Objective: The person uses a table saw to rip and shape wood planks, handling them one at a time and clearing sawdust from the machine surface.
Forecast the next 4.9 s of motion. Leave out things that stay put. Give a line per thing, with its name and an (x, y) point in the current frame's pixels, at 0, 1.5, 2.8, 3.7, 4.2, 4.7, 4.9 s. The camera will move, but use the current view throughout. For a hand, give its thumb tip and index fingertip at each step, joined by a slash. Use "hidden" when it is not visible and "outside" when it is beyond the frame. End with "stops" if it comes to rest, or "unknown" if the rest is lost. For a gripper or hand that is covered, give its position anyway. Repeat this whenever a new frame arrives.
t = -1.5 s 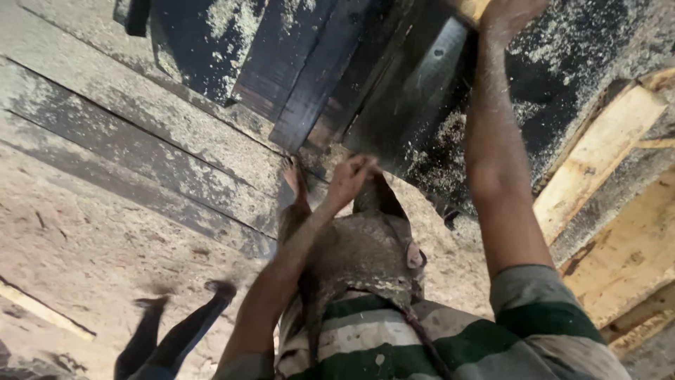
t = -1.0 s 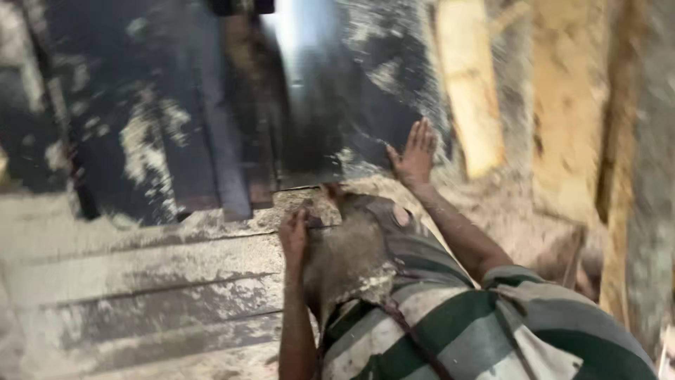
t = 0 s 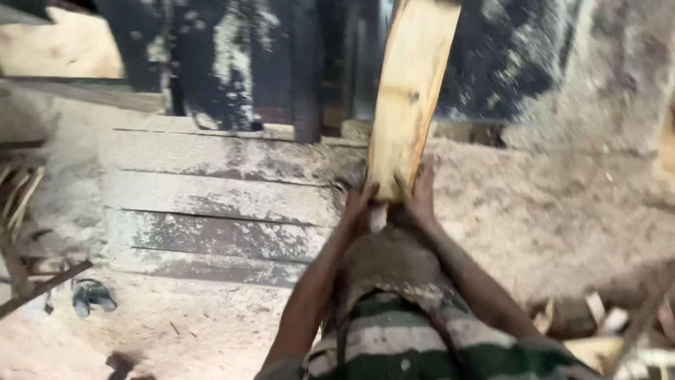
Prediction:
pale short plank with a dark knot: (411, 97) hidden (402, 38) (401, 15) (401, 15) (352, 39) (325, 16)
dark flat spacer strip: (306, 65) (306, 65) (306, 65) (299, 24) stops
brown wooden spacer strip: (334, 65) (334, 65) (334, 65) (340, 43) (221, 31) stops
left hand: (382, 181)/(380, 176) (307, 211)/(305, 214) (398, 154)/(392, 133) (317, 102)/(287, 113) (307, 151)/(307, 156) (345, 150)/(353, 153) (326, 125)/(342, 130)

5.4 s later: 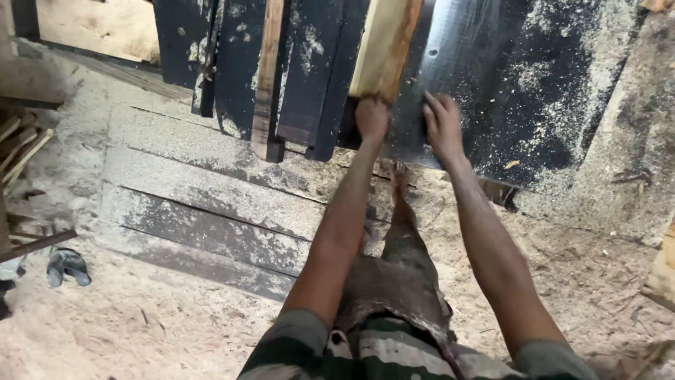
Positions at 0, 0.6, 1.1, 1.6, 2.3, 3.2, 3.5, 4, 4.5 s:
pale short plank with a dark knot: (388, 40) outside hidden hidden hidden hidden hidden hidden hidden
dark flat spacer strip: (337, 76) (337, 76) (371, 116) (343, 70) (350, 111) stops
brown wooden spacer strip: (268, 74) (268, 74) (268, 74) (268, 74) (346, 137) (370, 125) stops
left hand: (384, 96)/(383, 104) (376, 175)/(378, 175) (357, 193)/(353, 189) (339, 162)/(344, 156) (331, 192)/(334, 184) (348, 178)/(369, 184) (333, 181)/(355, 185) (386, 167)/(427, 177) (390, 160)/(462, 165)
right hand: (425, 112)/(425, 95) (457, 196)/(462, 177) (410, 181)/(417, 165) (357, 83)/(376, 65) (381, 201)/(373, 196) (372, 123)/(383, 112) (410, 138)/(436, 106) (477, 180)/(480, 169) (391, 247)/(408, 206)

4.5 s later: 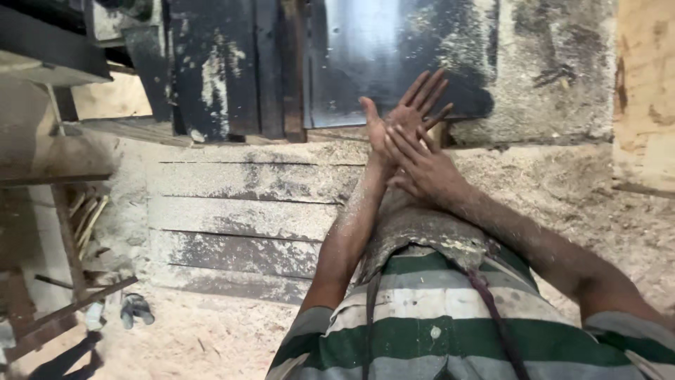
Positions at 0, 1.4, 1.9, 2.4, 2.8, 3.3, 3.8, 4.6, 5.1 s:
long bark-edged wood slab: (646, 90) (622, 28) outside (405, 108) (379, 129) (354, 137) (335, 98) (303, 50) (288, 10)
left hand: (354, 97)/(423, 75) (464, 137)/(466, 152) (393, 114)/(413, 130) (356, 197)/(376, 206) (359, 261)/(377, 266) (356, 257)/(371, 257) (350, 230)/(362, 229) (337, 201)/(342, 190) (353, 177)/(326, 140)
right hand: (390, 178)/(390, 133) (580, 165)/(618, 147) (409, 165)/(413, 150) (381, 146)/(419, 122) (365, 190)/(400, 163) (351, 184)/(386, 151) (331, 152)/(365, 114) (311, 120)/(354, 70) (321, 140)/(351, 92)

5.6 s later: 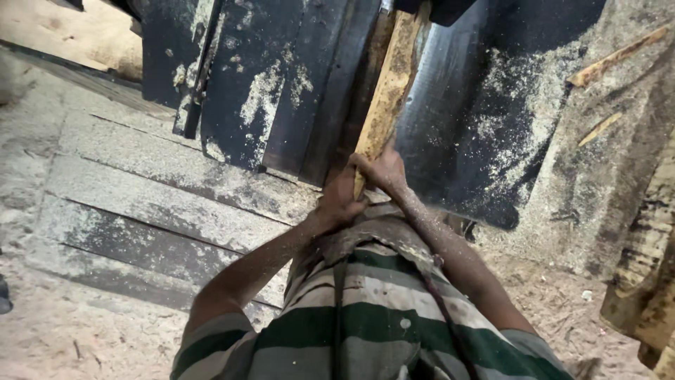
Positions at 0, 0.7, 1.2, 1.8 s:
long bark-edged wood slab: (393, 79) (390, 53) (387, 61) (394, 54)
left hand: (368, 199)/(358, 162) (375, 138)/(369, 115) (359, 154)/(355, 141) (366, 129)/(363, 112)
right hand: (354, 158)/(395, 129) (352, 112)/(371, 94) (345, 140)/(362, 138) (361, 103)/(374, 109)

